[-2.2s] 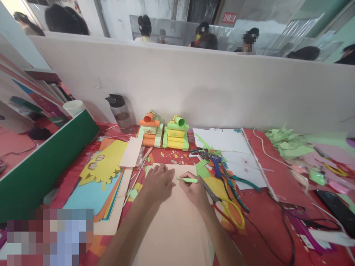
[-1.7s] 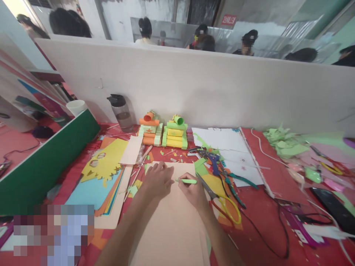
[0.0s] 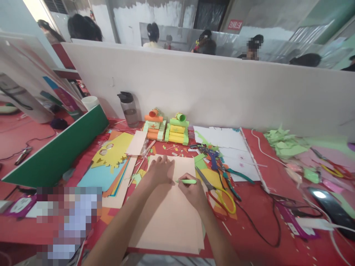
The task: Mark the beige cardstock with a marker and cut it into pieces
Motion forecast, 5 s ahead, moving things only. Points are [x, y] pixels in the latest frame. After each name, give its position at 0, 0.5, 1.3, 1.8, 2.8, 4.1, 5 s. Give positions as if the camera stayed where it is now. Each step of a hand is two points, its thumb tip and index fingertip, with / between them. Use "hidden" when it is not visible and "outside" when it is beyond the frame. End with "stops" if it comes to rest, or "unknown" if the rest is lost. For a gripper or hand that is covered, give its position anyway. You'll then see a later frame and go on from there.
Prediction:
green marker: [188, 181] [189, 185] [189, 189] [188, 190] [180, 189] [180, 189] [176, 173]
right hand: [180, 181]/[181, 186] [180, 186]/[181, 190] [180, 191]/[181, 194] [181, 183]/[175, 178] [178, 185]/[170, 182] [179, 188]/[170, 184] [171, 174]/[169, 169]

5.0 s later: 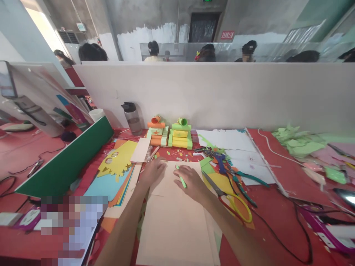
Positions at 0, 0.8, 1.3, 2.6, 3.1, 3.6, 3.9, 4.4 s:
left hand: [164, 164]/[166, 160] [154, 170]/[155, 164] [154, 170]/[155, 165] [152, 180]/[154, 176] [152, 183]/[151, 178] unknown

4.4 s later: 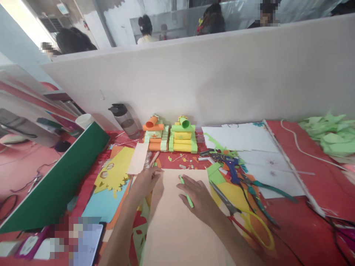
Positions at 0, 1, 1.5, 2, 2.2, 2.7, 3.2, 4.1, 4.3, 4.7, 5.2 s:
green marker: [187, 194] [201, 185] [222, 173] [188, 202] [187, 199] [192, 195] [193, 191] [196, 184] [195, 183] [197, 185] [198, 189]
large beige cardstock sheet: [181, 222] [185, 220] [190, 196] [187, 218] stops
small beige template card: [168, 188] [169, 187] [165, 191] [169, 195] [170, 195] [168, 199] stops
left hand: [157, 175]/[163, 172] [168, 179]/[165, 179] [153, 182]/[153, 179] [156, 190]/[150, 179] [154, 191]/[151, 176] [175, 196]/[180, 195] [175, 195]/[182, 189] [178, 197]/[183, 186] stops
right hand: [183, 194]/[177, 188] [192, 185]/[190, 176] [211, 177]/[210, 171] [185, 197]/[180, 197] [184, 196]/[180, 197] [186, 192]/[180, 187] unknown

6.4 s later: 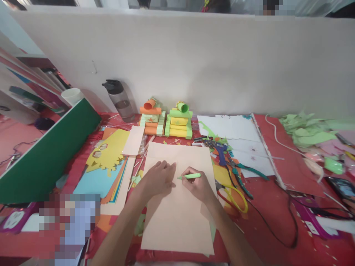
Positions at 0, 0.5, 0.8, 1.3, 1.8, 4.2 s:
green marker: [191, 176] [191, 180] [191, 182] [192, 183] [191, 186] [207, 191]
right hand: [183, 177]/[184, 180] [183, 182]/[185, 185] [184, 185]/[185, 187] [184, 186]/[184, 188] [184, 189]/[185, 191] [190, 178]/[188, 177]

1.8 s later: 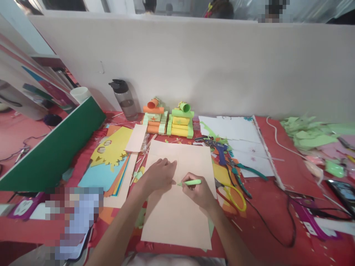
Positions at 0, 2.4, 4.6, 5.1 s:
green marker: [191, 183] [204, 183] [276, 186] [187, 196]
large beige cardstock sheet: [177, 191] [177, 191] [164, 130] [191, 131]
right hand: [184, 185]/[185, 188] [190, 174]/[188, 174] [231, 151]/[231, 147] [239, 151]/[215, 145]

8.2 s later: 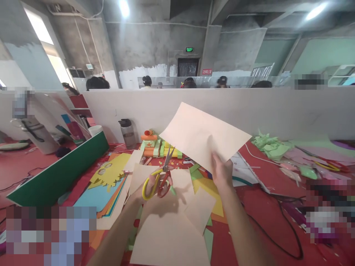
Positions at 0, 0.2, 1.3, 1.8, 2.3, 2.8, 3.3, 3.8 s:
large beige cardstock sheet: [204, 136] [203, 138] [178, 144] [170, 145] [188, 147] [203, 141] [200, 143] [190, 140]
scissors with yellow and red handles: [162, 174] [164, 174] [152, 172] [145, 172] [158, 175] [171, 181] [175, 180] [175, 180]
left hand: [151, 175]/[171, 173] [161, 179]/[168, 174] [158, 163]/[158, 167] [153, 162]/[153, 167] [167, 169]/[169, 173] [177, 182]/[180, 177] [175, 177]/[182, 180] [176, 176]/[183, 181]
right hand: [212, 151]/[216, 149] [211, 151]/[214, 148] [191, 158]/[192, 153] [199, 194]/[181, 170] [179, 163]/[178, 176] [196, 154]/[198, 150] [191, 157]/[185, 161] [187, 159]/[186, 160]

